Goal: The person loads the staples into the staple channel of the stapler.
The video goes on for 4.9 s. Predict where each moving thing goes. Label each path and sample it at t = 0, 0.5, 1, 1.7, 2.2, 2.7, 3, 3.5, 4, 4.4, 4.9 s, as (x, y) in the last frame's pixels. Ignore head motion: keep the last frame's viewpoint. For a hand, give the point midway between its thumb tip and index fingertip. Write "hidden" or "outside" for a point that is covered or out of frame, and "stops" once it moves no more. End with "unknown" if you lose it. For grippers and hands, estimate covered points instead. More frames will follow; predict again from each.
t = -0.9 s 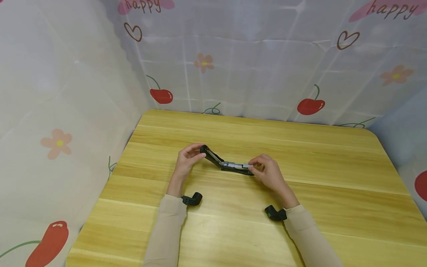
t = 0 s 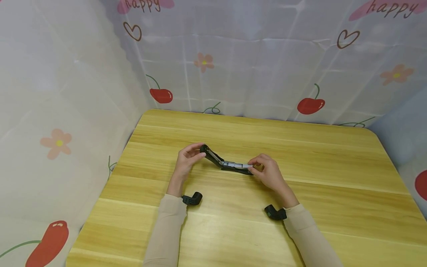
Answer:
black stapler: (227, 165) (227, 165) (227, 165) (227, 165) (227, 165) (227, 165) (227, 166) (228, 166) (232, 166) (236, 164) (241, 163)
left hand: (206, 149) (206, 149) (206, 150) (206, 149) (206, 149) (206, 150) (206, 150) (209, 149) (223, 148) (236, 150) (250, 155)

